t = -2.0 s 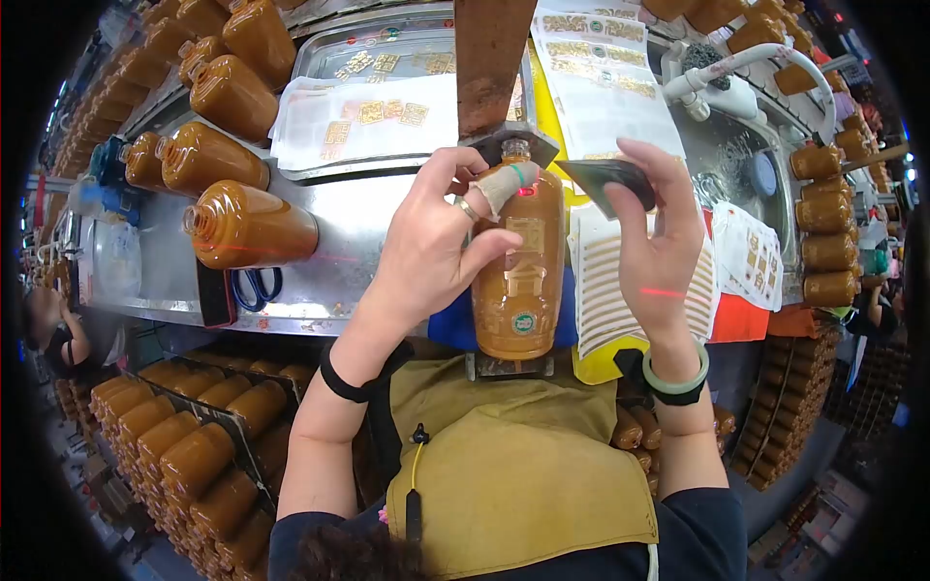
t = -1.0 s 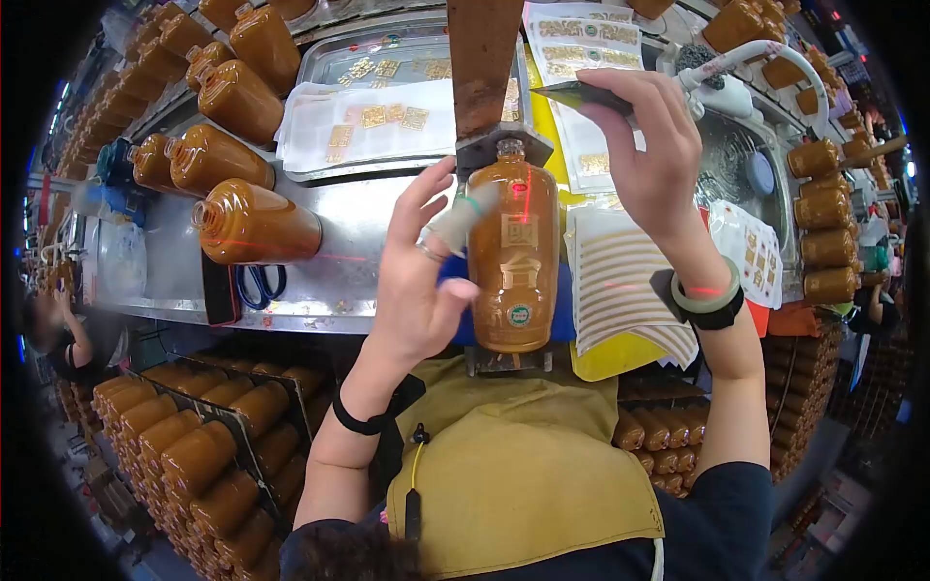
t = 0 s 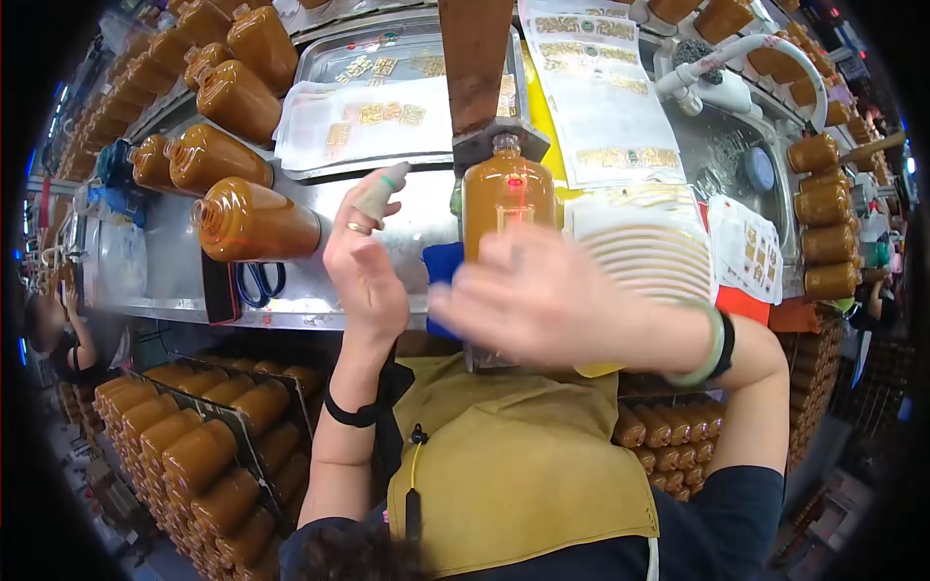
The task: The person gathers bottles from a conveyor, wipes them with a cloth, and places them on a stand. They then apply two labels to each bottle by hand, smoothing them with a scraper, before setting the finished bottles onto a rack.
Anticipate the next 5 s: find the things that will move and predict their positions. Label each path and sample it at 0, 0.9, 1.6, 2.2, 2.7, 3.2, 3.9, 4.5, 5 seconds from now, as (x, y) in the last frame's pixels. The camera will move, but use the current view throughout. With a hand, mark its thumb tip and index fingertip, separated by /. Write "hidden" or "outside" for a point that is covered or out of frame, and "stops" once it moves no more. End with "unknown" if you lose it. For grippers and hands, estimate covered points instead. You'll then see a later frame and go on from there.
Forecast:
brown ceramic bottle: (510, 218) (510, 218) (513, 247) (510, 254) (510, 257) (507, 250) (510, 256) (512, 257) (517, 261)
dark flat scraper: (612, 153) (592, 174) (594, 164) (590, 184) (511, 181) (601, 116) (572, 68) (557, 46) hidden
square gold character label: hidden hidden hidden hidden hidden hidden hidden (527, 63) (572, 84)
left hand: (360, 241)/(397, 169) (494, 285)/(471, 214) (532, 321)/(541, 241) (512, 331)/(500, 260) (524, 327)/(450, 244) (504, 333)/(522, 282) (522, 332)/(490, 243) (523, 328)/(494, 241) (525, 330)/(499, 244)
right hand: (477, 314)/(451, 299) (591, 171)/(606, 148) (605, 157)/(625, 126) (586, 190)/(606, 154) (538, 205)/(523, 181) (607, 114)/(613, 92) (501, 81)/(528, 78) (521, 58)/(545, 74) (614, 106)/(650, 112)

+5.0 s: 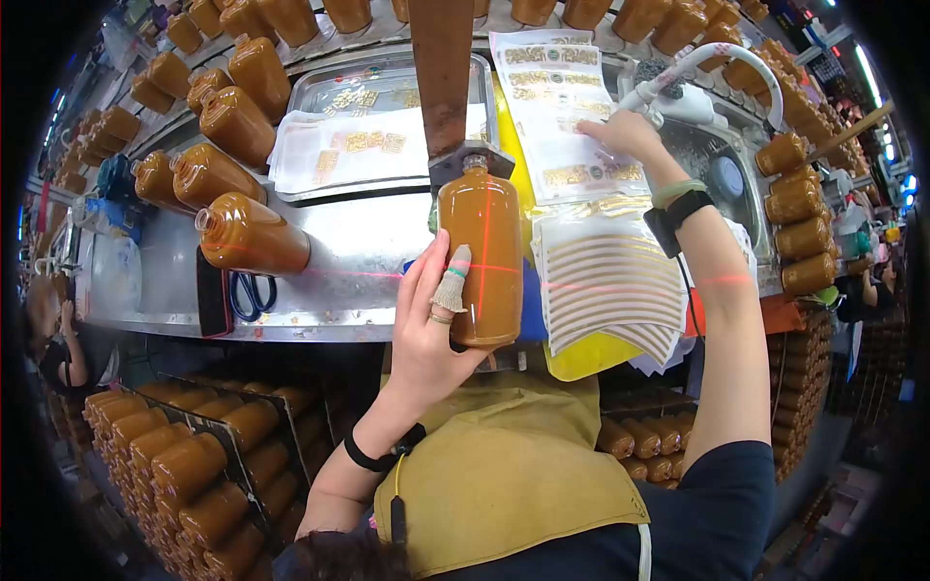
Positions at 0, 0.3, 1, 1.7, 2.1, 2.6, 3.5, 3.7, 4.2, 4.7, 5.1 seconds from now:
square gold character label: (534, 109) (559, 122) (622, 160) (476, 243) (473, 240) (472, 234) (475, 235) stops
left hand: (498, 331)/(467, 247) (498, 334)/(433, 247) (498, 330)/(438, 248) (491, 277)/(450, 218) (490, 279)/(457, 224) (491, 273)/(461, 224) (478, 270)/(453, 223) (477, 269)/(452, 223) (434, 247)/(449, 225) (469, 264)/(450, 221) (468, 264)/(448, 218)
right hand: (579, 128)/(614, 131) (621, 133)/(642, 149) (640, 148)/(636, 140) (495, 219)/(474, 192) (479, 225)/(505, 177) (477, 219)/(503, 176) (482, 229)/(507, 181) (482, 230)/(508, 183) (484, 229)/(507, 183) (484, 227)/(507, 181) (499, 218)/(515, 184)

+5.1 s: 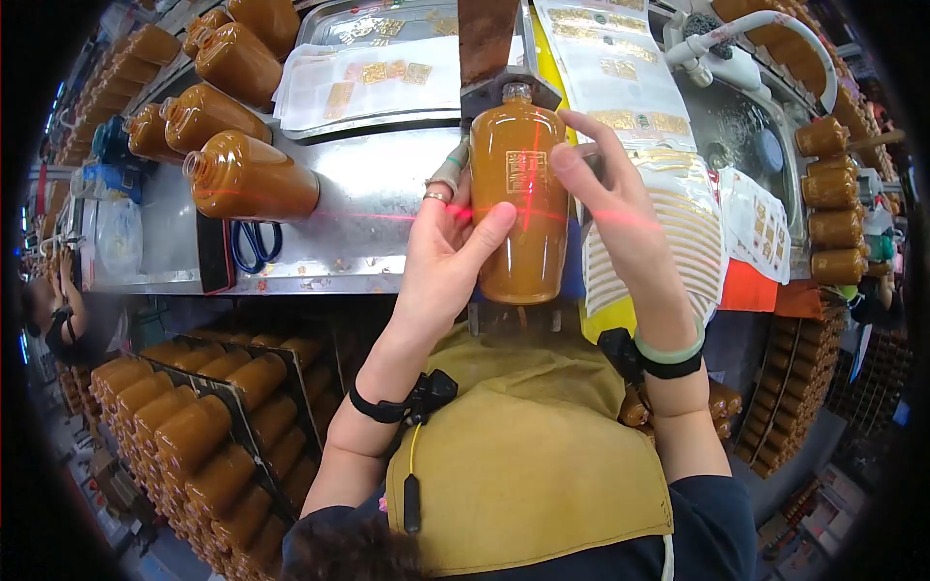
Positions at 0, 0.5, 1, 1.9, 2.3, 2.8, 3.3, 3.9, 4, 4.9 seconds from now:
dark flat scraper: (589, 167) (555, 278) (551, 281) (636, 216) (619, 198) (625, 188) (593, 157) stops
left hand: (509, 209)/(484, 154) (511, 211)/(485, 160) (507, 212)/(486, 156) (514, 285)/(477, 203) (512, 285)/(479, 204) (502, 288)/(484, 209) (528, 244)/(476, 150) (531, 216)/(495, 155) (532, 217)/(497, 155) (517, 204)/(488, 153)
right hand: (548, 157)/(563, 121) (549, 259)/(549, 230) (546, 261)/(547, 234) (654, 202)/(648, 178) (636, 181)/(630, 161) (638, 161)/(626, 139) (531, 159)/(554, 118) (521, 165)/(551, 117) stops

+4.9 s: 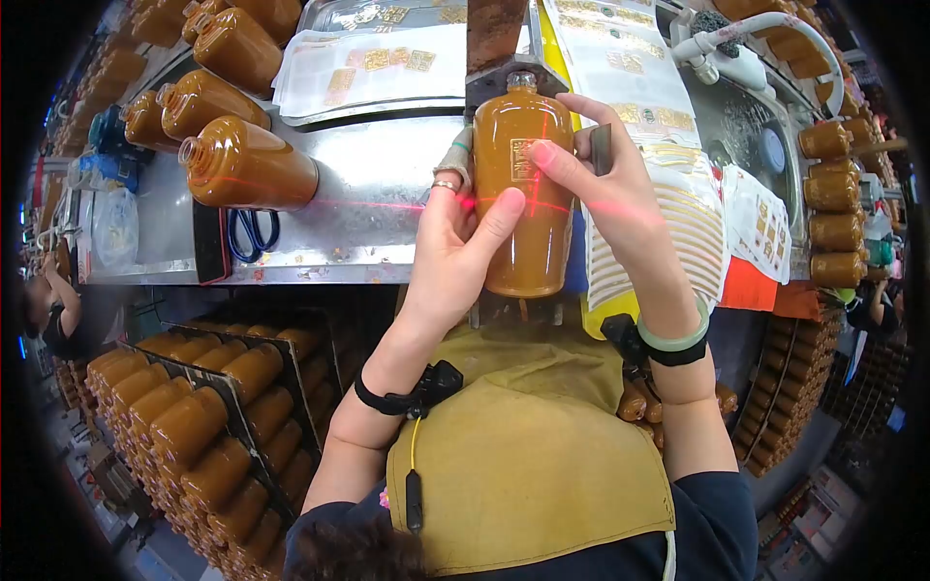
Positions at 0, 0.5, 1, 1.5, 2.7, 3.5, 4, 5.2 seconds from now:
dark flat scraper: (600, 150) (597, 157) (560, 273) (556, 273) (604, 196) (612, 102) (534, 267) (526, 194)
left hand: (524, 195)/(494, 143) (507, 192)/(498, 152) (514, 195)/(489, 144) (516, 196)/(491, 148) (510, 188)/(491, 126) (542, 217)/(491, 138) (523, 268)/(472, 174) (516, 277)/(469, 183)
right hand: (531, 152)/(557, 108) (563, 140)/(569, 104) (556, 254)/(557, 221) (555, 257)/(555, 223) (545, 200)/(568, 186) (612, 108)/(612, 48) (585, 269)/(558, 257) (564, 226)/(542, 230)

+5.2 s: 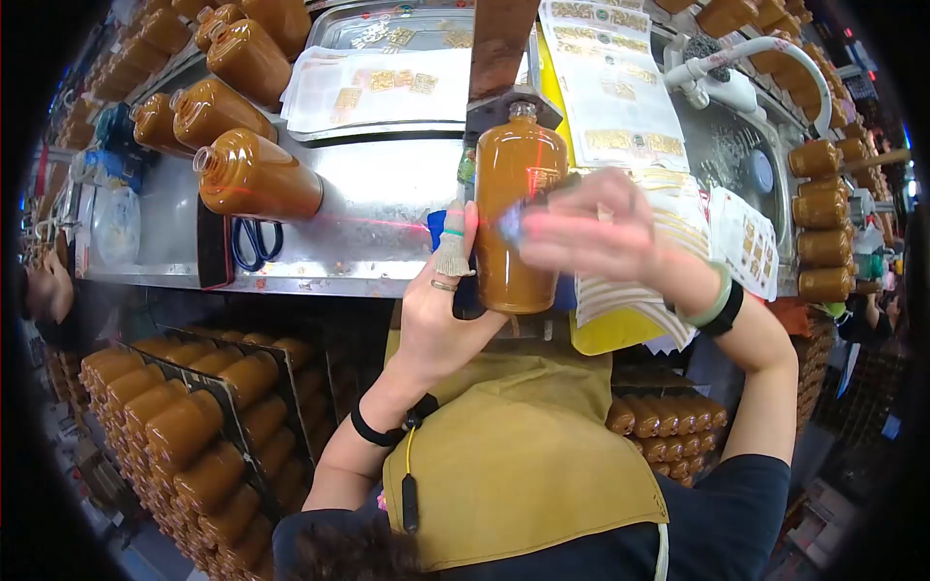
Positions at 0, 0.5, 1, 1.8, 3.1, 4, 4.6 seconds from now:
brown ceramic bottle: (519, 211) (513, 210) (515, 216) (522, 204) (759, 436) (819, 272) (822, 279)
dark flat scraper: (520, 218) (512, 272) (495, 164) hidden (775, 485) (783, 372) (761, 250)
left hand: (508, 294)/(468, 206) (498, 297)/(467, 210) (499, 294)/(452, 200) (569, 255)/(498, 209) (634, 334)/(662, 280) (571, 237)/(579, 191) (349, 245)/(262, 226)
right hand: (554, 247)/(533, 251) (550, 273)/(519, 287) (521, 178)/(500, 153) unknown

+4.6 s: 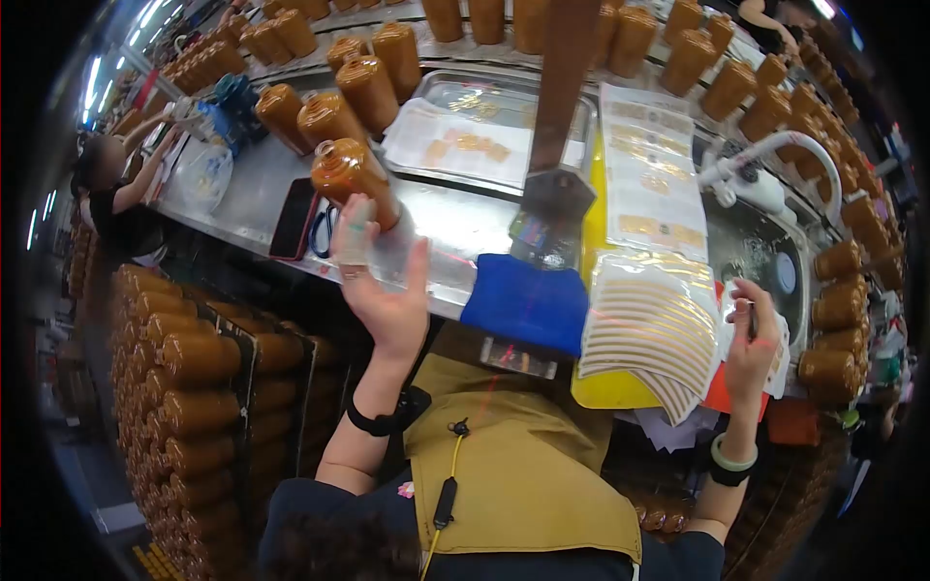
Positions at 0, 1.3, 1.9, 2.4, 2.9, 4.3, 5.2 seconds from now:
dark flat scraper: (751, 320) (663, 282) hidden hidden hidden hidden hidden
brown ceramic bottle: (356, 182) (551, 260) stops
thin gold strip label: hidden hidden hidden hidden (624, 246) (534, 334) (532, 331)
left hand: (418, 243)/(366, 203) (547, 290)/(520, 211) (540, 328)/(514, 248) (535, 328)/(516, 249) (525, 323)/(510, 254) (517, 324)/(508, 267) (507, 317)/(506, 261)
right hand: (744, 300)/(737, 285) (636, 272)/(640, 275) (636, 283)/(647, 283) (636, 278)/(647, 270) (629, 249)/(631, 244) (556, 337)/(564, 339) (554, 336)/(562, 338)

